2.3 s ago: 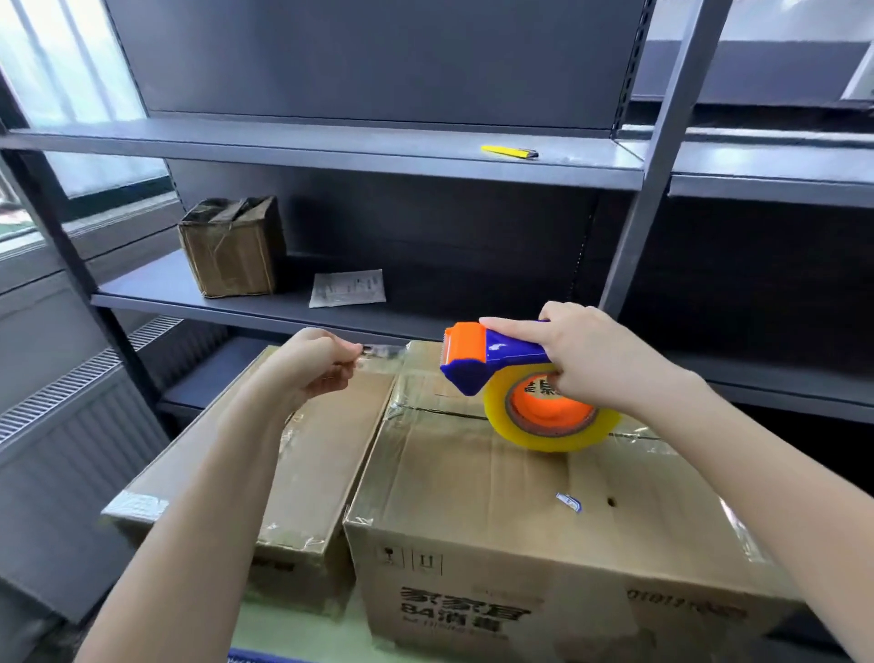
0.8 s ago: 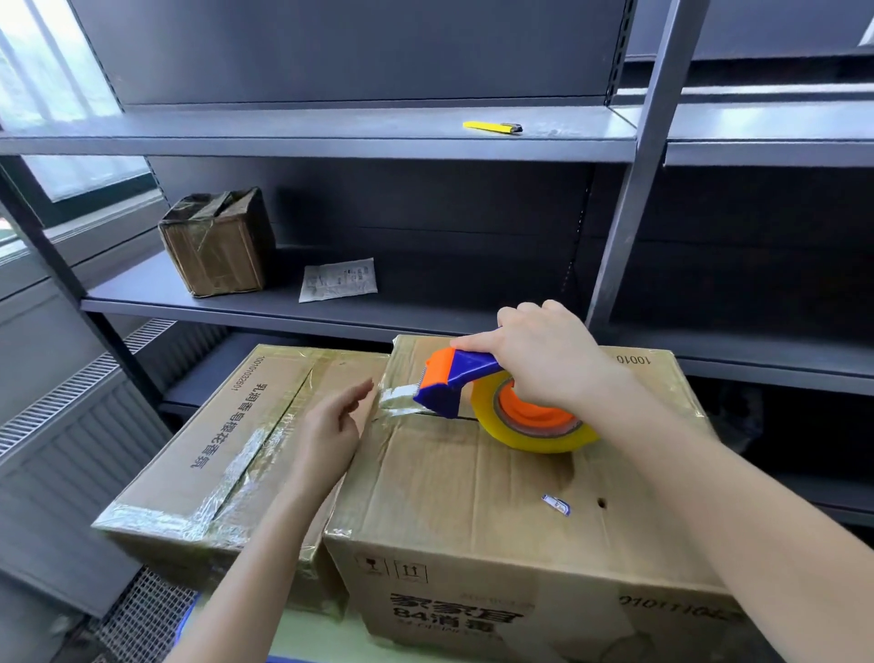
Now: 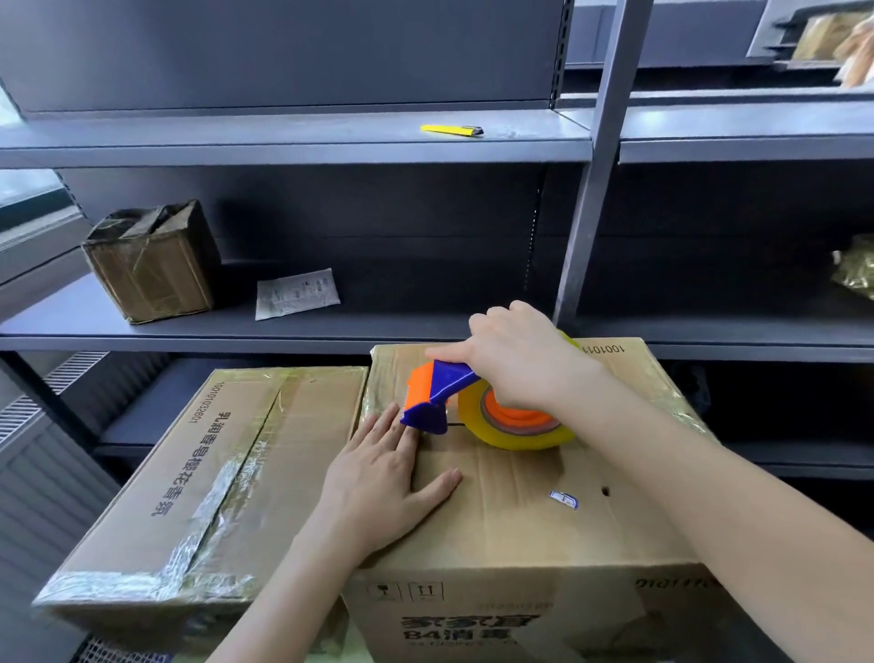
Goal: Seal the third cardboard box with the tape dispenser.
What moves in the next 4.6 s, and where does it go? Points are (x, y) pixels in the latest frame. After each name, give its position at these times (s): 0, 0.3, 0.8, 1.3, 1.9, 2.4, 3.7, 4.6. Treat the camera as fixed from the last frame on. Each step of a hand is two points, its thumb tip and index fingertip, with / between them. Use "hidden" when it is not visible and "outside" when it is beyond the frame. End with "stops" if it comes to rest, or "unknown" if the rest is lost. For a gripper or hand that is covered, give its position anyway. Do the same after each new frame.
orange and blue tape dispenser with yellow roll: (492, 394) (497, 394) (516, 396) (619, 384) (595, 387) (662, 385) (725, 401) (799, 419)
left hand: (461, 473)/(428, 388) (475, 458)/(422, 392) (502, 478)/(421, 383) (519, 463)/(434, 386) (542, 457)/(462, 384) (530, 454)/(446, 381) (710, 465)/(608, 378) (762, 478)/(652, 383)
right hand: (465, 358)/(408, 323) (467, 361)/(402, 326) (492, 359)/(423, 335) (587, 340)/(527, 330) (562, 358)/(510, 340) (627, 350)/(560, 321) (689, 363)/(623, 334) (770, 382)/(709, 337)

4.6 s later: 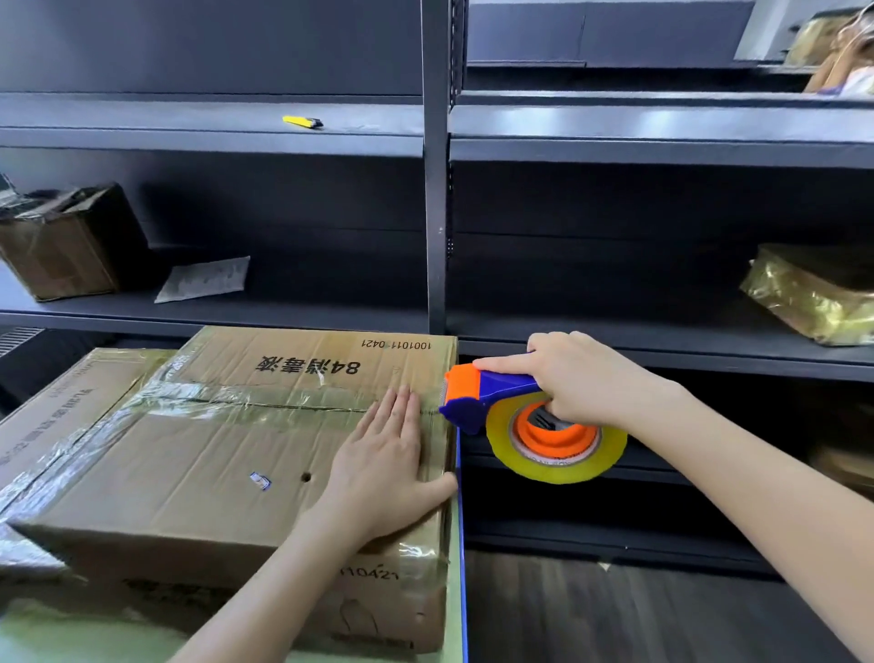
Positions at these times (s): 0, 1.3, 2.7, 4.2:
orange and blue tape dispenser with yellow roll: (535, 417) (542, 441) (153, 391) (199, 443)
large cardboard box printed with 84: (259, 489) (259, 489) (259, 489) (314, 545)
left hand: (456, 470)/(418, 376) (466, 470)/(460, 446) (123, 416)/(121, 418) (129, 608)/(171, 518)
right hand: (522, 380)/(462, 333) (536, 416)/(489, 370) (283, 433)/(261, 371) (369, 490)/(346, 463)

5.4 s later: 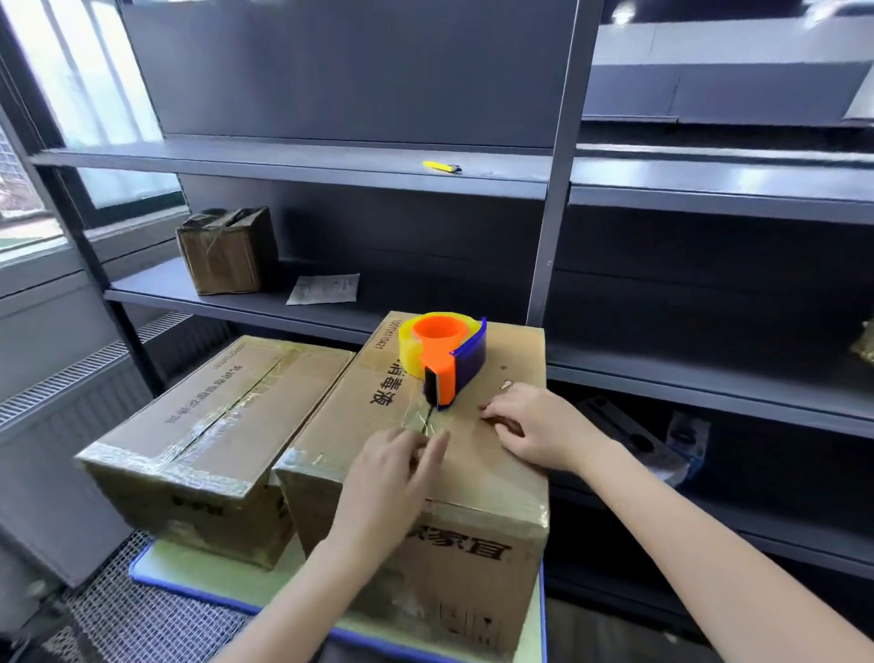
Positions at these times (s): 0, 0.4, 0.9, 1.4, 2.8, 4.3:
orange and blue tape dispenser with yellow roll: (444, 355) (421, 328) (398, 291) (403, 338) (66, 533) (129, 494)
left hand: (450, 433)/(435, 456) (418, 392)/(427, 378) (397, 340)/(400, 345) (387, 334)/(386, 354) (278, 399)/(267, 413) (280, 455)/(270, 494)
right hand: (496, 423)/(484, 413) (473, 364)/(439, 318) (455, 345)/(445, 321) (436, 396)/(417, 316) (382, 434)/(326, 343) (372, 420)/(316, 387)

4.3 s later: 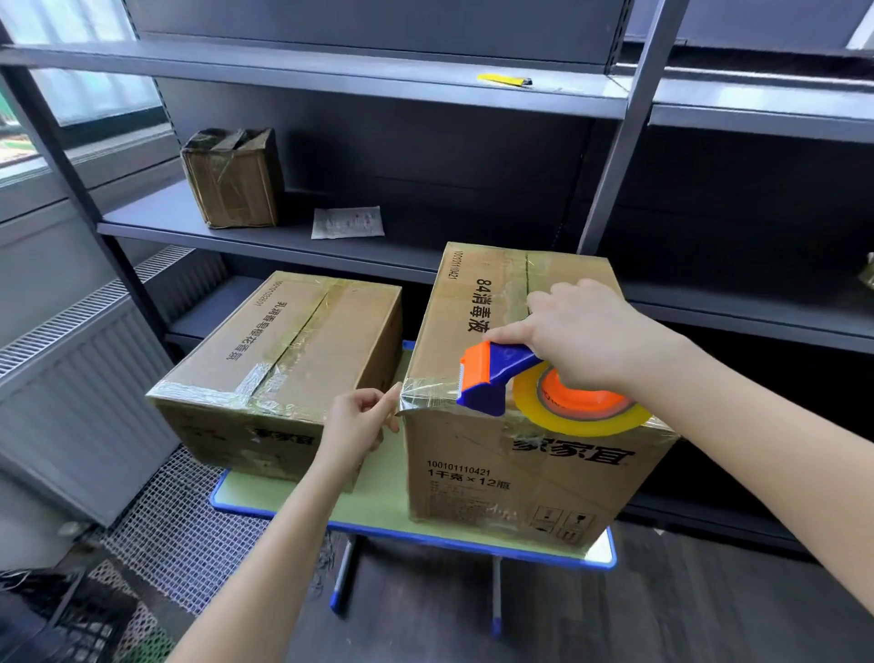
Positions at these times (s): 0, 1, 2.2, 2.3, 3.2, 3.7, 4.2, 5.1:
orange and blue tape dispenser with yellow roll: (554, 383) (537, 371) (689, 376) (691, 378) (771, 394) (779, 412) (772, 411) (770, 433)
left hand: (398, 382)/(396, 418) (444, 392)/(434, 369) (536, 412)/(518, 360) (548, 408)/(526, 369) (514, 396)/(506, 365) (562, 409)/(534, 346) (648, 419)/(610, 382) (612, 407)/(578, 372)
right hand: (524, 341)/(460, 310) (515, 337)/(465, 312) (653, 340)/(585, 306) (649, 336)/(580, 311) (736, 353)/(655, 316) (749, 373)/(680, 324) (745, 378)/(681, 325) (764, 402)/(698, 343)

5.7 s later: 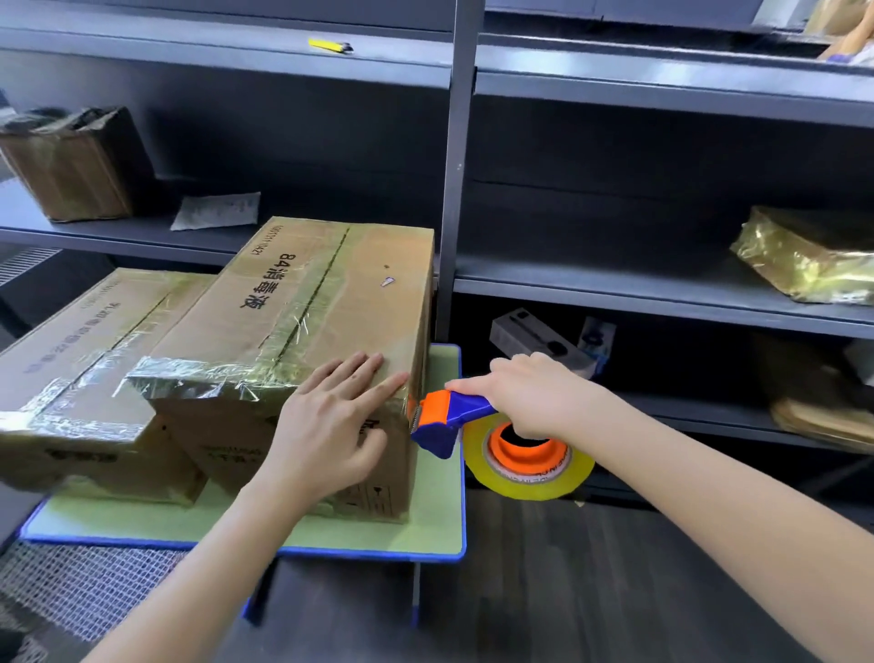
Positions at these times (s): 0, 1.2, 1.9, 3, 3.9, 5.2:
orange and blue tape dispenser with yellow roll: (508, 437) (514, 410) (346, 262) (301, 305) stops
left hand: (369, 426)/(398, 378) (400, 393)/(393, 382) (266, 371)/(282, 372) (102, 375)/(133, 371) (150, 388)/(109, 419) (103, 377)/(129, 351)
right hand: (503, 390)/(435, 362) (516, 395)/(484, 347) (351, 301)/(322, 223) (200, 343)/(195, 315) (150, 385)/(140, 331) (194, 383)/(186, 337)

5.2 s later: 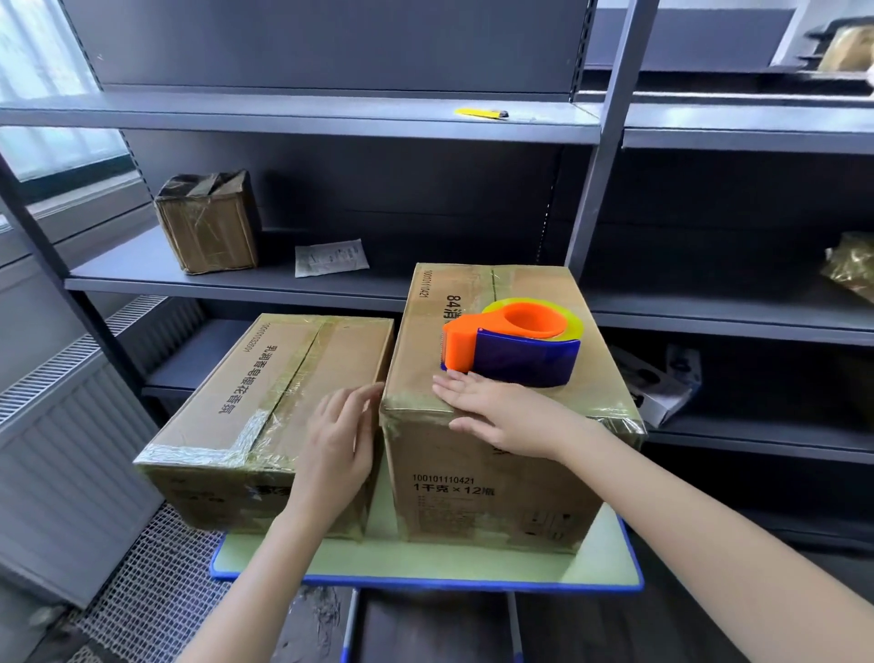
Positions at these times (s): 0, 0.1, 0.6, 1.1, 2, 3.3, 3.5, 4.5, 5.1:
large cardboard box printed with 84: (503, 403) (503, 403) (503, 403) (503, 403) (503, 403) (503, 403) (503, 403) (507, 405) (526, 412)
left hand: (370, 412)/(382, 387) (417, 409)/(426, 380) (456, 412)/(455, 381) (523, 419)/(525, 399) (632, 417)/(620, 397) (630, 422)/(630, 397) (618, 421)/(629, 395) (440, 386)/(424, 360) (520, 463)/(501, 448)
right hand: (450, 415)/(428, 373) (460, 415)/(436, 378) (472, 419)/(451, 380) (550, 425)/(520, 393) (642, 411)/(603, 386) (628, 403)/(600, 392) (628, 418)/(602, 388) (461, 442)/(467, 402) (561, 419)/(551, 421)

